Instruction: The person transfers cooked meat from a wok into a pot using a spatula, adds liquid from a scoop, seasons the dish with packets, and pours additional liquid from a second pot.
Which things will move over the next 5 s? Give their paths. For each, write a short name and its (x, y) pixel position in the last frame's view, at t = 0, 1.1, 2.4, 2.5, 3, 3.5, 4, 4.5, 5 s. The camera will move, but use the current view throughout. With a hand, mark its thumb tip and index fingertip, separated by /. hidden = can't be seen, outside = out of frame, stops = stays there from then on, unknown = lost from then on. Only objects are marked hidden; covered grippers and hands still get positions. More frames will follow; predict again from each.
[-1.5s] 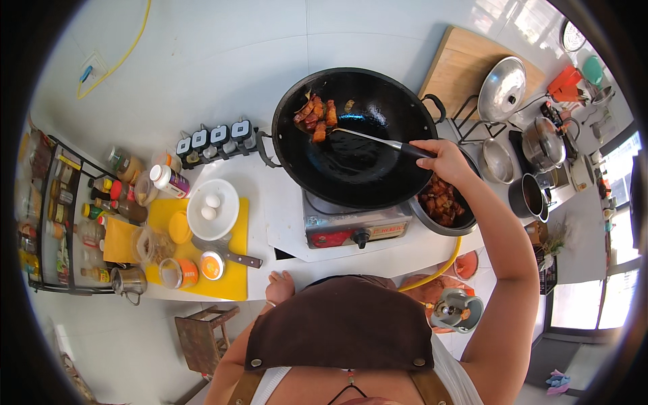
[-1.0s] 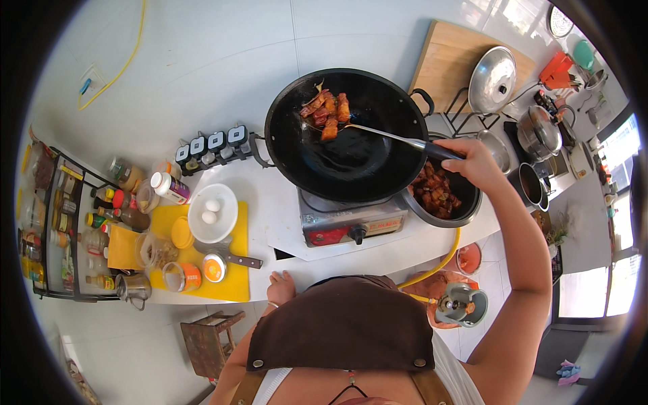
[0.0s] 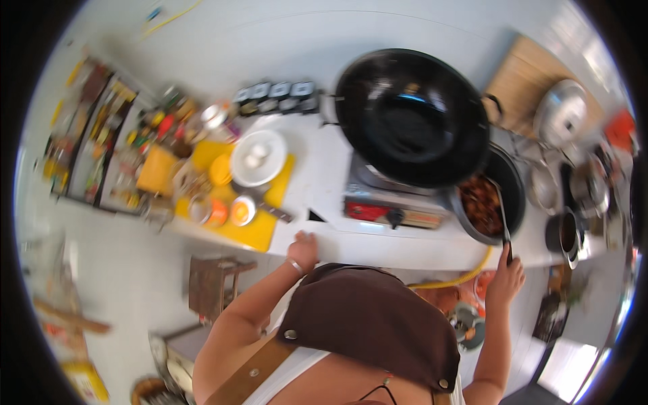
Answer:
metal spatula with dark handle: (503, 218) (489, 225) stops
left hand: (316, 261)/(310, 234) (266, 223)/(257, 208) (394, 345)/(401, 332) (406, 375)/(407, 365) (453, 381)/(457, 371) (522, 360)/(526, 351) (540, 334)/(540, 324) (566, 276)/(569, 261) (578, 266)/(577, 260)
right hand: (500, 272)/(509, 245) (392, 284)/(391, 265) (404, 391)/(410, 388) outside outside outside (546, 359)/(544, 359) (611, 264)/(611, 259) (620, 176)/(620, 175)

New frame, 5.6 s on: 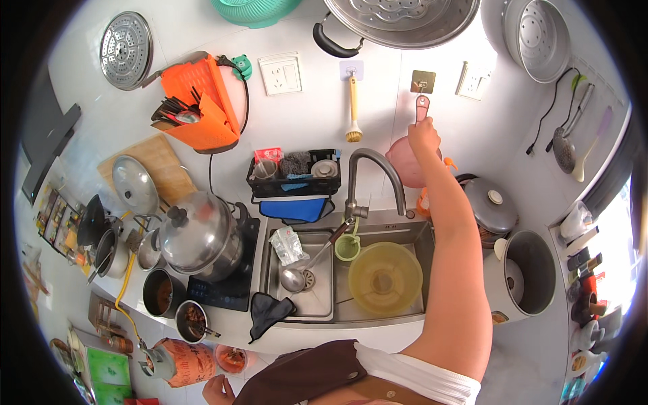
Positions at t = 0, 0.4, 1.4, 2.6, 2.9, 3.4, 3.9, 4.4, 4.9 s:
pink plastic water scoop: (411, 157) (437, 166) (227, 237) (203, 245) (192, 242) (195, 222) (259, 219) (289, 245) (274, 269)
domed steel steamer lid with black knob: (194, 231) (194, 231) (190, 225) (138, 223) (139, 217) (155, 207) (189, 226) (195, 231) (190, 233)
left hand: (224, 381)/(222, 378) (199, 343)/(198, 340) (175, 203)/(171, 203) (121, 234)/(125, 235) (120, 226)/(124, 229) (131, 208)/(135, 210) (179, 208)/(178, 204) (189, 210)/(185, 208) (132, 304)/(129, 302)
right hand: (415, 126)/(425, 126) (432, 121)/(436, 129) (278, 214)/(260, 199) (211, 242)/(215, 244) (207, 242)/(208, 245) (226, 228)/(227, 234) (311, 244)/(310, 248) (351, 285)/(346, 283) (342, 303)/(337, 295)

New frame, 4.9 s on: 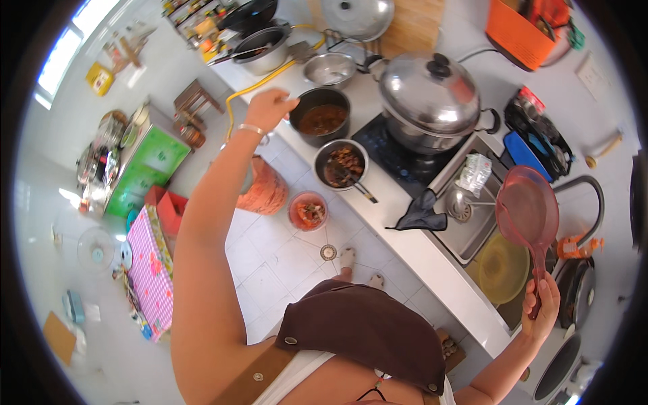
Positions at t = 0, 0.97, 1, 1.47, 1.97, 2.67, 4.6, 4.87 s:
pink plastic water scoop: (528, 209) (239, 62) (232, 62) (206, 33) (223, 10) (238, 10) (284, 89) (272, 75)
left hand: (298, 104)/(288, 99) (179, 242)/(176, 237) (177, 239)/(174, 235) (169, 260)/(167, 261) (152, 189)/(154, 191) (177, 153)/(176, 156) (208, 93)/(207, 94) (206, 94)/(205, 96)
right hand: (544, 279)/(539, 269) (260, 66)/(261, 68) (253, 65)/(255, 67) (216, 30)/(218, 31) (229, 1)/(228, 1) (245, 6)/(244, 7) (272, 105)/(277, 109) (267, 86)/(273, 88)

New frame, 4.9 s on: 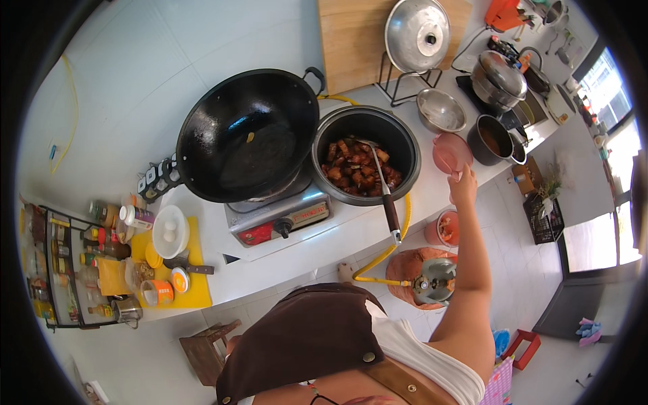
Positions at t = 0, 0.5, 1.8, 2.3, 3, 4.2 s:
metal spatula with dark handle: (383, 182) (392, 164) (256, 165) (245, 165) (246, 181) (250, 154)
pink plastic water scoop: (453, 154) (430, 163) stops
left hand: (247, 338)/(247, 342) (255, 337)/(259, 341) (269, 343)/(270, 345) (272, 342)/(269, 339) (262, 341)/(264, 343) (266, 343)/(267, 343)
right hand: (447, 172)/(457, 164) (411, 202)/(412, 179) (296, 151)/(295, 141) (292, 156)/(284, 142) (288, 161)/(282, 146) (286, 150)/(290, 140)

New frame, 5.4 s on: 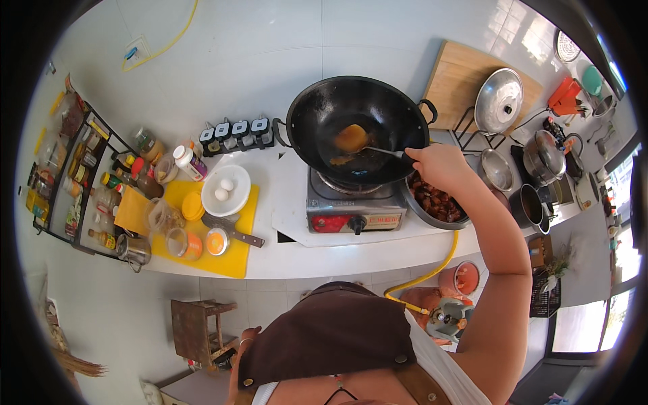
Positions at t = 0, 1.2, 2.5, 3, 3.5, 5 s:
metal spatula with dark handle: (381, 150) (411, 179) (536, 213) (532, 209) stops
black two-handled wok: (356, 130) (356, 130) (356, 130) (356, 130) (356, 130) (424, 159)
left hand: (263, 334)/(260, 328) (281, 286)/(279, 282) (296, 283)/(292, 280) (292, 295)/(288, 292) (302, 260)/(302, 256) (332, 128)/(334, 135)
right hand: (423, 163)/(414, 153) (424, 239)/(435, 222) (518, 225)/(517, 229) (521, 221)/(516, 224) (540, 219)/(541, 215) (508, 151)/(505, 153)

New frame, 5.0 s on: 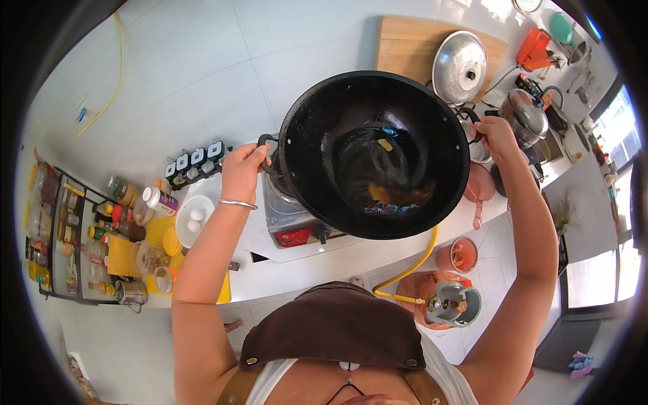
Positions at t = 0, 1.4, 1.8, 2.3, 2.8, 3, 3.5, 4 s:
black two-handled wok: (374, 155) (468, 169) (466, 158) (432, 164) (298, 143) (296, 146) (308, 143) (308, 143)
left hand: (263, 148)/(269, 154) (384, 210)/(390, 214) (391, 219)/(397, 224) (322, 162)/(326, 172) (209, 152)/(212, 155) (212, 154)/(212, 159) (204, 151)/(212, 152) (366, 235)/(367, 235)
right hand: (474, 124)/(471, 126) (512, 78)/(516, 85) (490, 56)/(495, 63) (525, 98)/(526, 106) (392, 98)/(392, 102) (381, 104)/(383, 108) (415, 111)/(411, 110) (449, 168)/(449, 166)

